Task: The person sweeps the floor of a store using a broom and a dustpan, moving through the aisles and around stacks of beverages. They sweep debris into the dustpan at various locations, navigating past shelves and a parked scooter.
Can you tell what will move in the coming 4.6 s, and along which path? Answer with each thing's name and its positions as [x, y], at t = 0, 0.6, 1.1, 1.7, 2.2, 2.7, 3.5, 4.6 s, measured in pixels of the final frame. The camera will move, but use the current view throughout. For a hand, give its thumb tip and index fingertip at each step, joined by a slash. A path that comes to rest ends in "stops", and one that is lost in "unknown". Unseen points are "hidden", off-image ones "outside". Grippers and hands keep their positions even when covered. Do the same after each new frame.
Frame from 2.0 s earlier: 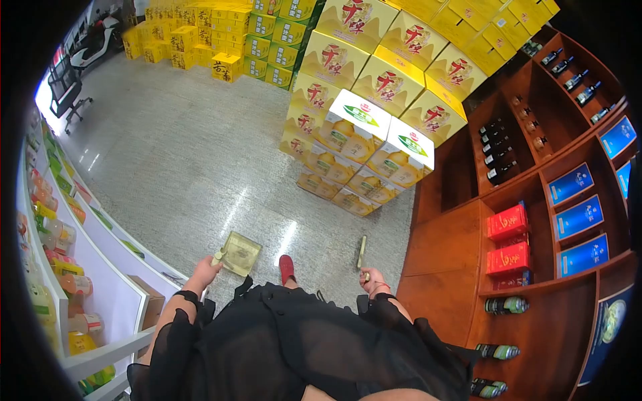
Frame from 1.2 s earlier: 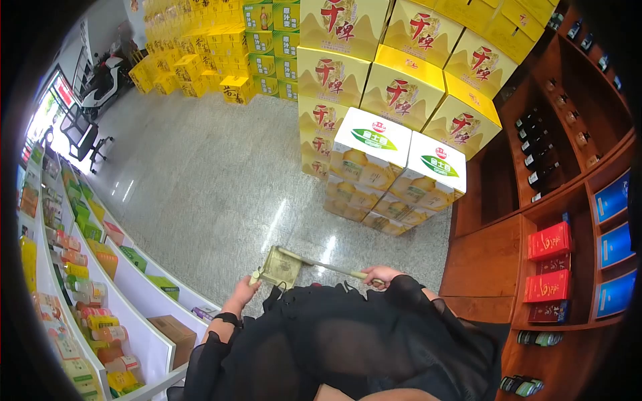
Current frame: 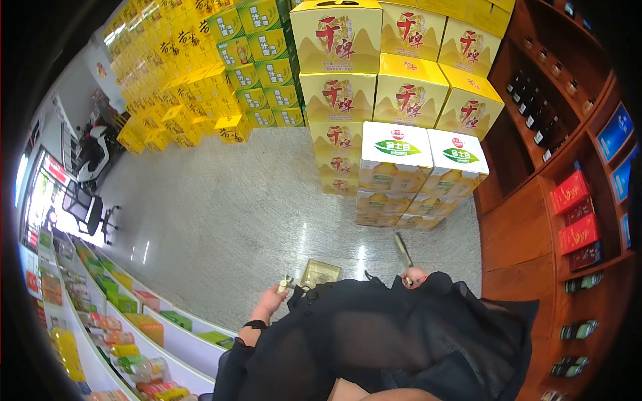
pale green dustpan: [320, 274] [282, 273] [267, 278] [260, 275] [249, 242] [245, 220] [243, 201] [199, 201]
pale green broom: [404, 256] [323, 262] [311, 245] [285, 246] [264, 198] [281, 168] [260, 162] [210, 184]
left hand: [287, 291]/[284, 290] [258, 294]/[256, 293] [240, 302]/[239, 301] [235, 298]/[235, 298] [228, 267]/[228, 270] [231, 243]/[230, 246] [228, 217]/[227, 221] [189, 209]/[190, 212]
right hand: [401, 277]/[404, 278] [347, 276]/[348, 276] [335, 259]/[337, 260] [304, 264]/[306, 262] [294, 200]/[293, 198] [289, 180]/[290, 179] [288, 157]/[287, 159] [227, 179]/[232, 181]

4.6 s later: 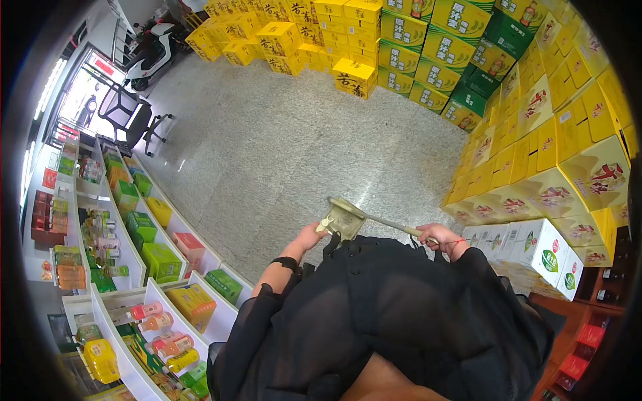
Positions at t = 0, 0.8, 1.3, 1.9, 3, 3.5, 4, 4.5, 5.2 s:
pale green dustpan: [344, 222] [345, 190] [370, 150] [386, 131] [345, 115] [305, 115] [296, 112] [288, 90] [300, 74]
pale green broom: [381, 220] [423, 160] [402, 134] [467, 109] [385, 95] [380, 84] [322, 92] [315, 54] [313, 46]
left hand: [327, 232]/[323, 230] [319, 209]/[315, 209] [348, 166]/[342, 167] [358, 147]/[352, 148] [322, 126]/[318, 130] [283, 132]/[282, 134] [271, 126]/[271, 129] [271, 105]/[270, 110] [283, 87]/[282, 92]
right hand: [422, 240]/[415, 231] [426, 177]/[429, 178] [440, 143]/[433, 144] [467, 123]/[469, 124] [423, 104]/[418, 106] [377, 95]/[379, 95] [349, 95]/[346, 99] [333, 60]/[332, 61] [333, 51]/[331, 54]

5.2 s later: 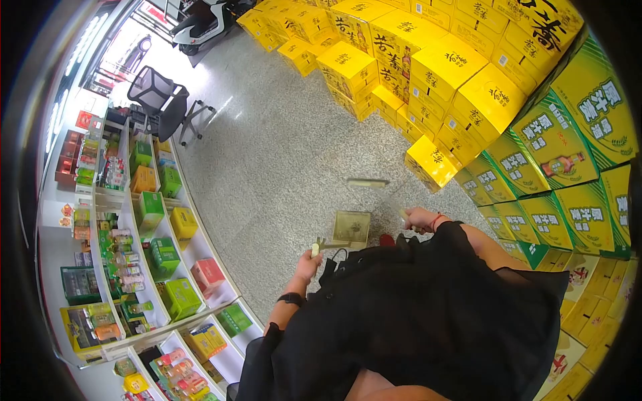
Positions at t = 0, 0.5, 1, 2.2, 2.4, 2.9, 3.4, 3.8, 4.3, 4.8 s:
pale green dustpan: [351, 229] [352, 215] [347, 207] [268, 190] [264, 190] [260, 177] [263, 143] [273, 125] [262, 111] [254, 108]
pale green broom: [383, 192] [379, 192] [402, 154] [326, 144] [301, 160] [271, 146] [294, 83] [284, 96] [278, 75] [279, 72]
left hand: [321, 255]/[320, 257] [326, 240]/[323, 240] [320, 231]/[317, 230] [255, 213]/[255, 214] [248, 212]/[249, 213] [243, 198]/[245, 201] [249, 166]/[250, 171] [254, 148]/[255, 152] [248, 125]/[250, 129] [237, 126]/[235, 131]
right hand: [407, 228]/[403, 222] [426, 211]/[417, 201] [406, 177]/[408, 175] [332, 160]/[335, 160] [318, 184]/[319, 183] [297, 141]/[298, 142] [301, 98]/[303, 96] [305, 92]/[305, 94] [302, 71]/[300, 73] [286, 86]/[288, 85]

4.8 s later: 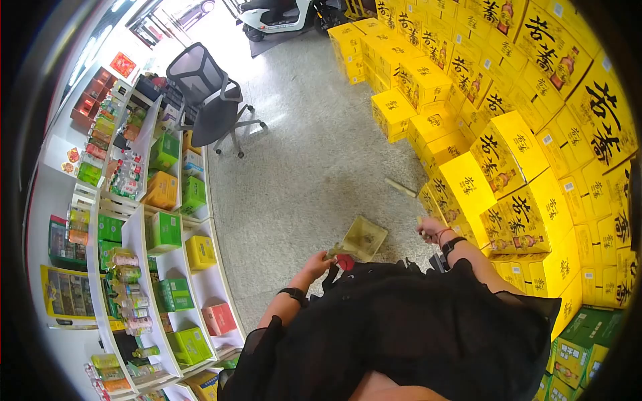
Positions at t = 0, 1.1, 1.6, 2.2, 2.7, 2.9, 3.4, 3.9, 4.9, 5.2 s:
pale green dustpan: [364, 239] [306, 196] [320, 166] [323, 146] [322, 140] [315, 137] [281, 129] [270, 129] [287, 88] [293, 72]
pale green broom: [411, 198] [383, 164] [345, 149] [361, 101] [339, 124] [330, 114] [322, 95] [283, 113] [332, 56] [316, 58]
left hand: [335, 260]/[329, 260] [289, 219]/[287, 220] [300, 182]/[299, 185] [304, 163]/[302, 167] [303, 150]/[303, 154] [292, 145]/[291, 149] [265, 141]/[264, 143] [254, 140]/[253, 142] [270, 96]/[269, 101] [280, 78]/[278, 83]
right hand: [416, 229]/[419, 229] [387, 186]/[391, 187] [377, 151]/[374, 152] [371, 119]/[374, 119] [368, 122]/[367, 125] [360, 113]/[358, 116] [325, 111]/[328, 111] [298, 116]/[299, 117] [332, 68]/[333, 67] [331, 59]/[332, 60]

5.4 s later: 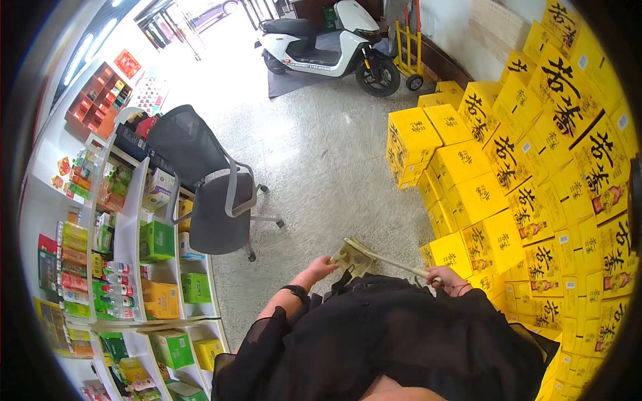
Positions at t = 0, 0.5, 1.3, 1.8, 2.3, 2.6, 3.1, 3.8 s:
pale green dustpan: [355, 258] [340, 237] [287, 195] [285, 179] [304, 150] [308, 132] [309, 116] [283, 100]
pale green broom: [389, 262] [415, 225] [312, 201] [336, 147] [329, 133] [334, 119] [352, 99] [303, 95]
left hand: [338, 266]/[333, 266] [323, 242]/[319, 242] [276, 202]/[275, 200] [272, 187]/[271, 189] [289, 157]/[287, 161] [296, 137]/[295, 141] [298, 121]/[297, 125] [274, 105]/[275, 108]
right hand: [429, 276]/[424, 271] [419, 247]/[420, 248] [339, 211]/[340, 210] [350, 163]/[353, 163] [348, 142]/[349, 143] [364, 116]/[362, 120] [361, 110]/[362, 110] [325, 92]/[327, 96]

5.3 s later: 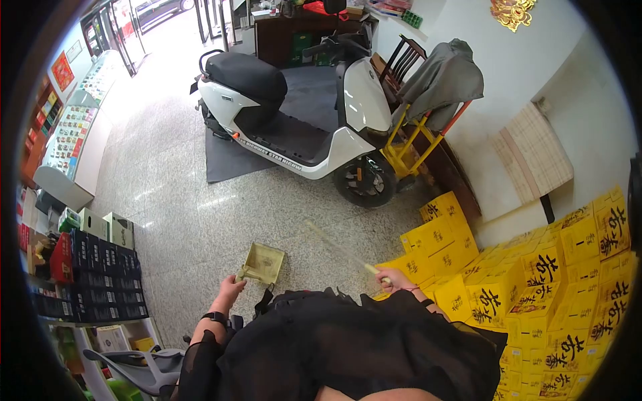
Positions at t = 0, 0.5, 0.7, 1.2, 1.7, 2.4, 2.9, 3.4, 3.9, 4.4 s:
pale green dustpan: [264, 264] [262, 260] [256, 257] [209, 243] [182, 237] [173, 215] [170, 185] [172, 178] [155, 174] [130, 184]
pale green broom: [343, 251] [362, 241] [320, 237] [230, 237] [236, 202] [185, 187] [194, 144] [189, 144] [170, 148] [146, 152]
left hand: [245, 282]/[243, 281] [240, 274]/[237, 274] [230, 269]/[228, 269] [192, 257]/[192, 256] [169, 255]/[169, 254] [161, 233]/[162, 234] [162, 203]/[162, 205] [162, 191]/[162, 193] [146, 185]/[147, 187] [123, 198]/[125, 200]
right hand: [378, 277]/[375, 274] [365, 250]/[367, 252] [332, 264]/[334, 264] [267, 246]/[267, 244] [246, 218]/[247, 220] [210, 178]/[210, 180] [205, 150]/[206, 149] [202, 147]/[203, 146] [185, 137]/[187, 141] [154, 154]/[155, 153]

